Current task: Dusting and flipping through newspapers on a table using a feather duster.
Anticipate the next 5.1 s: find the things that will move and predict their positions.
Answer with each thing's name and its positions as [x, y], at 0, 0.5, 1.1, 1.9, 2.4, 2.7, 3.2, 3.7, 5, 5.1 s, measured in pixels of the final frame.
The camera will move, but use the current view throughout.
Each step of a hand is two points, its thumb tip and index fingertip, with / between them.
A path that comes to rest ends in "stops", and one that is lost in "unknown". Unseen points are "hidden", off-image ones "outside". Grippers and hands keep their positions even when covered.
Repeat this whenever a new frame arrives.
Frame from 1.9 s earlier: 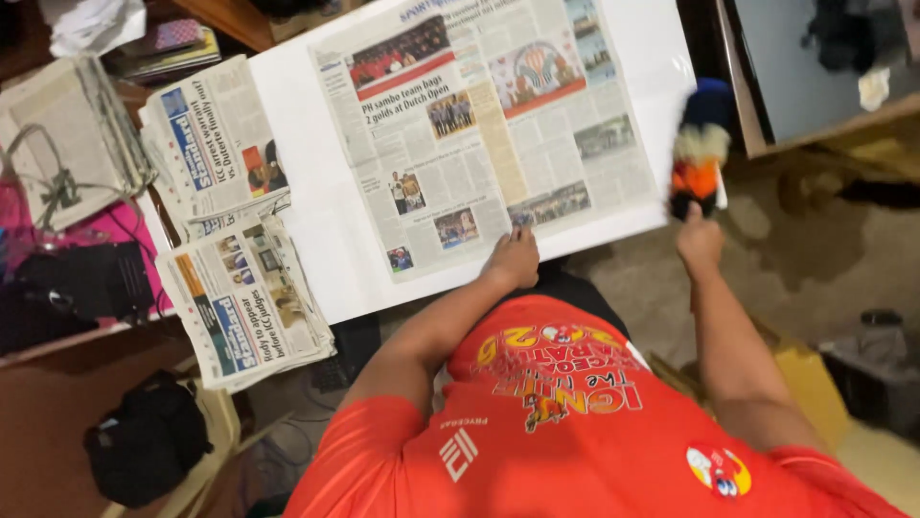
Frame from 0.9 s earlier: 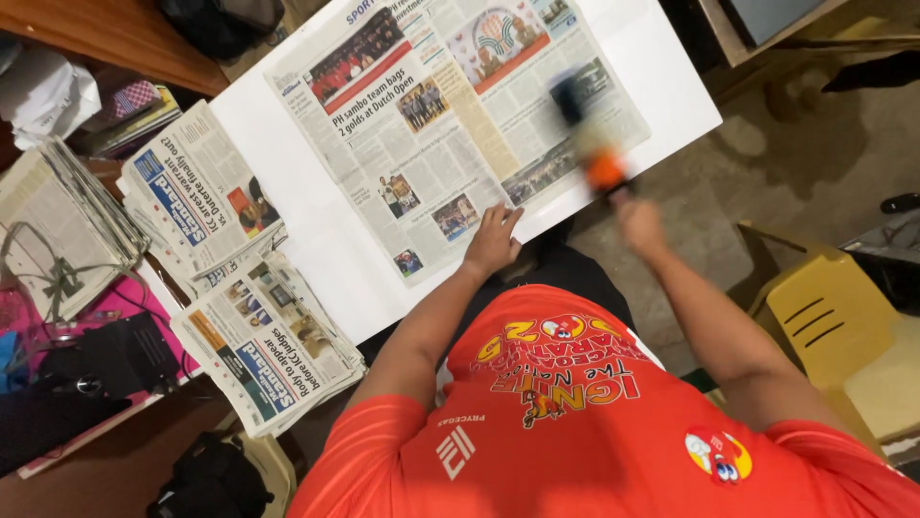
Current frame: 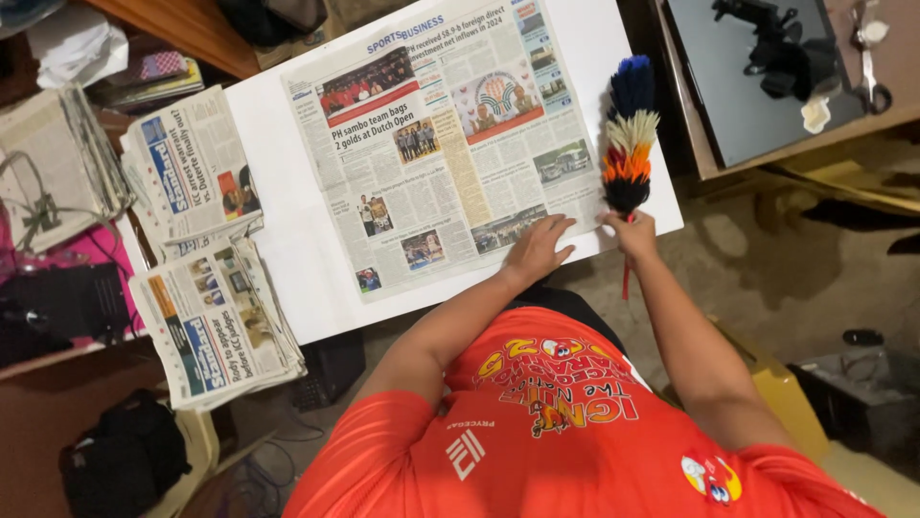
multicolored feather duster: [628, 152] [604, 152] [606, 157] [607, 168] [612, 162] [622, 163] [624, 163] [499, 155] [358, 254] [319, 249]
open newspaper: [446, 147] [445, 150] [450, 155] [445, 163] [454, 156] [453, 158] [444, 165] stops
left hand: [572, 248]/[573, 221] [580, 227]/[576, 201] [517, 216]/[510, 184] [500, 218]/[498, 224] [452, 247]/[438, 240] [376, 283]/[371, 281] [341, 292]/[329, 289] [445, 260]/[447, 247] [357, 309]/[363, 307] [342, 296]/[350, 293]
right hand: [602, 216]/[608, 216] [579, 213]/[591, 224] [578, 226]/[599, 228] [586, 211]/[590, 229] [580, 225]/[600, 225] [587, 225]/[596, 221] [589, 224]/[606, 224] [474, 235]/[470, 234] [481, 303]/[467, 278] [479, 304]/[465, 279]

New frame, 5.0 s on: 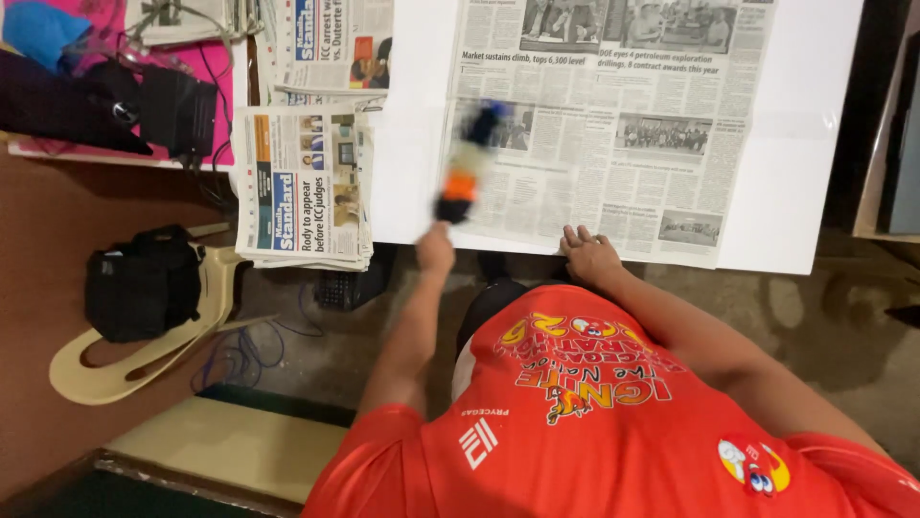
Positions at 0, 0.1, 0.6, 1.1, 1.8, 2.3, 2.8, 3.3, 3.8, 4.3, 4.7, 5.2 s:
multicolored feather duster: [466, 171] [431, 152] [448, 93] [544, 120] [469, 15] outside [553, 10] [573, 69] [539, 166] [522, 199] [536, 216] [525, 240]
left hand: [444, 225]/[448, 226] [436, 206]/[441, 207] [437, 150]/[443, 150] [495, 164]/[496, 166] [465, 71]/[464, 82] [485, 64]/[484, 74] [503, 58]/[499, 65] [511, 106]/[509, 111] [490, 198]/[490, 199] [484, 242]/[483, 245] [487, 254]/[486, 258] [479, 274]/[475, 280]
right hand: [572, 265]/[565, 236] [570, 264]/[563, 236] [568, 259]/[561, 233] [569, 248]/[554, 217] [573, 240]/[555, 217] [574, 238]/[555, 215] [572, 236]/[556, 213] [576, 237]/[558, 216] stops

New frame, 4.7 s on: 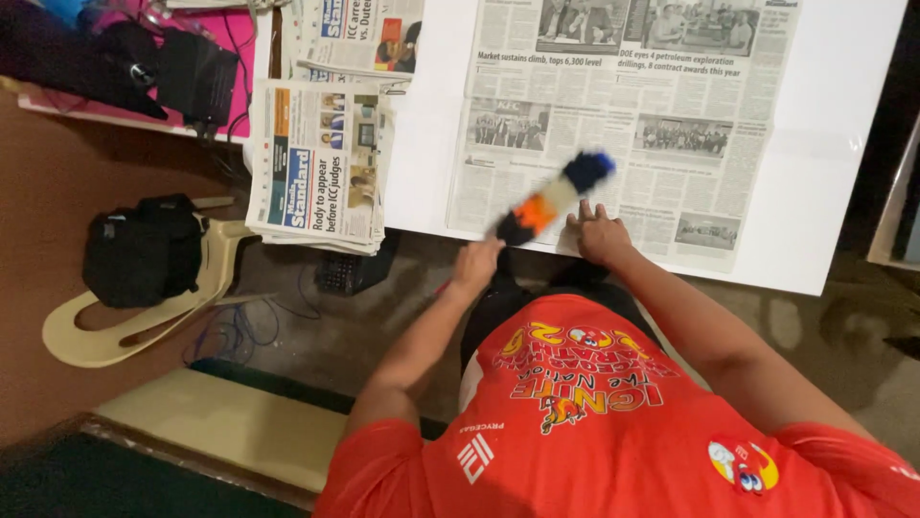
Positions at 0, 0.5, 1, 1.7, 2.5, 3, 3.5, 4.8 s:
multicolored feather duster: [545, 206] [532, 229] [570, 152] [655, 254] [640, 252] [646, 219] [667, 160] outside
left hand: [492, 239]/[490, 243] [482, 258]/[478, 264] [539, 219]/[549, 222] [600, 276]/[625, 243] [606, 274]/[618, 248] [603, 275]/[619, 238] [616, 277]/[614, 235] [633, 254]/[615, 220]
right hand: [584, 241]/[568, 216] [580, 237]/[568, 214] [568, 225]/[563, 216] [662, 308]/[654, 329] [655, 296]/[658, 315] [681, 255]/[682, 269] [707, 195]/[713, 217] [860, 19]/[846, 51]

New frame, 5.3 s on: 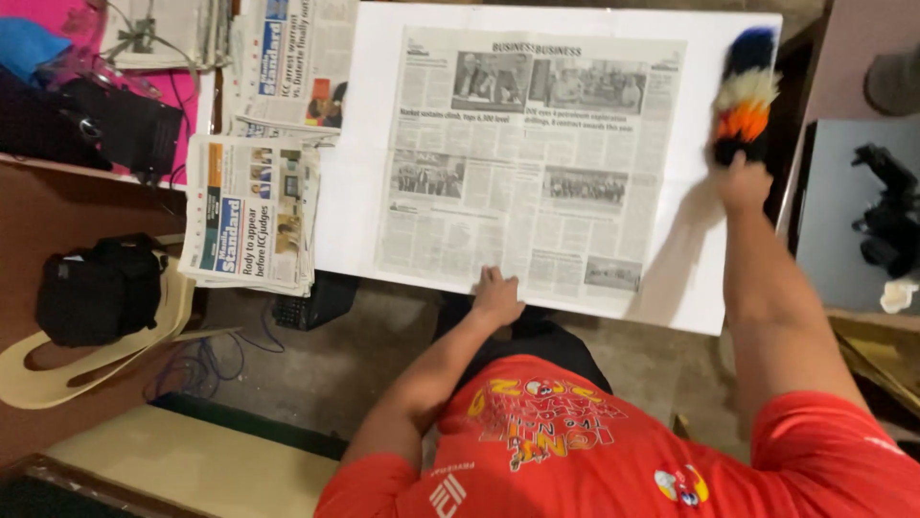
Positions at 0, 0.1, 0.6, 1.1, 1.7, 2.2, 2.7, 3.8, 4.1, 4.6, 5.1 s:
multicolored feather duster: [745, 109] [743, 102] [633, 233] [543, 291] [671, 261] [692, 242] [683, 212] [701, 264] [692, 260] [692, 259] [640, 202]
open newspaper: [526, 163] [526, 163] [526, 163] [526, 163] [526, 163] [526, 163] [524, 174] [524, 186] [517, 180] [501, 181] [491, 185]
left hand: [522, 306]/[513, 283] [518, 304]/[511, 286] [498, 307]/[501, 276] [484, 307]/[495, 279] [488, 305]/[496, 278] [507, 302]/[506, 282] [605, 259]/[593, 243] [478, 234]/[474, 228] [405, 250]/[403, 248] [375, 257]/[372, 258] [459, 286]/[451, 244]
right hand: [734, 151]/[735, 171] [730, 158]/[731, 179] [632, 284]/[637, 291] [561, 341]/[565, 346] [618, 294]/[632, 310] [644, 279]/[645, 285] [621, 264]/[631, 269] [640, 302]/[643, 301] [637, 300]/[641, 302] [636, 300]/[645, 305] [616, 271]/[604, 272]

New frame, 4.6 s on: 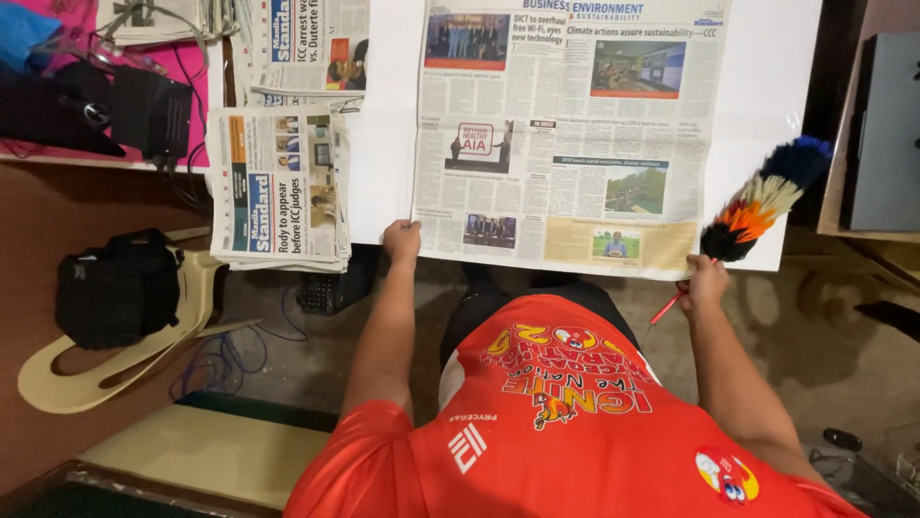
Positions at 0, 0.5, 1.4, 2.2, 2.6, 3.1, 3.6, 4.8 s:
multicolored feather duster: [755, 210] [707, 151] [659, 109] [506, 237] [509, 233] [461, 202] [495, 173] [507, 22]
open newspaper: [561, 132] [557, 135] [545, 110] stops
left hand: [418, 222]/[413, 223] [509, 247]/[501, 204] [580, 227]/[582, 217] [448, 306]/[450, 296] [452, 303]/[453, 288] [432, 280]/[433, 267] [428, 242]/[435, 223] [448, 96]/[456, 88]
right hand: [692, 256]/[701, 260] [678, 225]/[664, 227] [594, 186]/[591, 184] [542, 257]/[534, 223] [541, 260]/[531, 235] [542, 257]/[529, 228] [541, 259]/[531, 227] [540, 265]/[528, 230]

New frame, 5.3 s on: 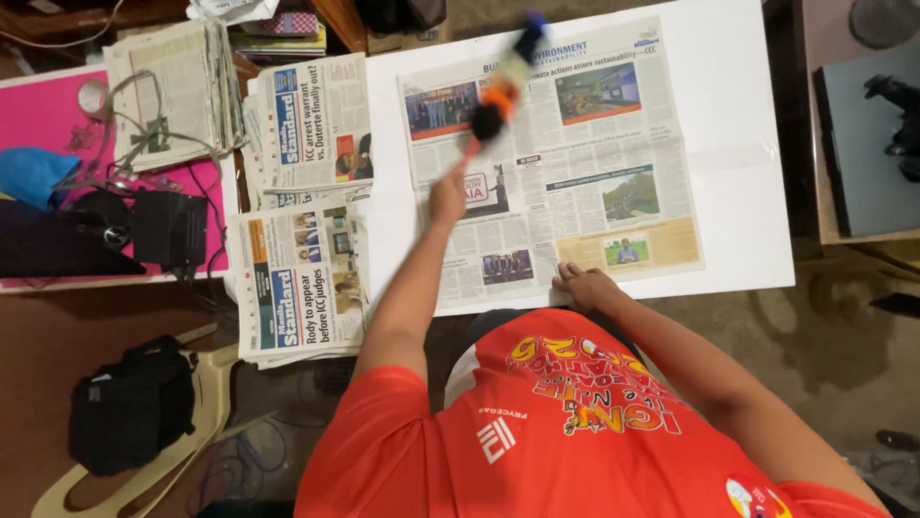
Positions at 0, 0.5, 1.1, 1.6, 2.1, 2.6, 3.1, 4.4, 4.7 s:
multicolored feather duster: [503, 89] [550, 162] [454, 73] [516, 97] [517, 178] [535, 166] [436, 161] [686, 126] [635, 264]
open newspaper: [546, 164] [563, 171] [574, 170] stops
left hand: [460, 172]/[463, 162] [492, 229]/[495, 219] [428, 163]/[429, 147] [467, 160]/[472, 150] [458, 228]/[456, 235] [511, 200]/[507, 215] [442, 196]/[445, 211] [598, 294]/[604, 273] [566, 311]/[587, 274]
right hand: [572, 302]/[555, 277] [557, 293]/[542, 260] [556, 289]/[545, 258] [557, 289]/[543, 257] [558, 286]/[545, 259] [561, 290]/[548, 259] [567, 289]/[550, 261] [668, 182]/[659, 189] [662, 302]/[671, 317]

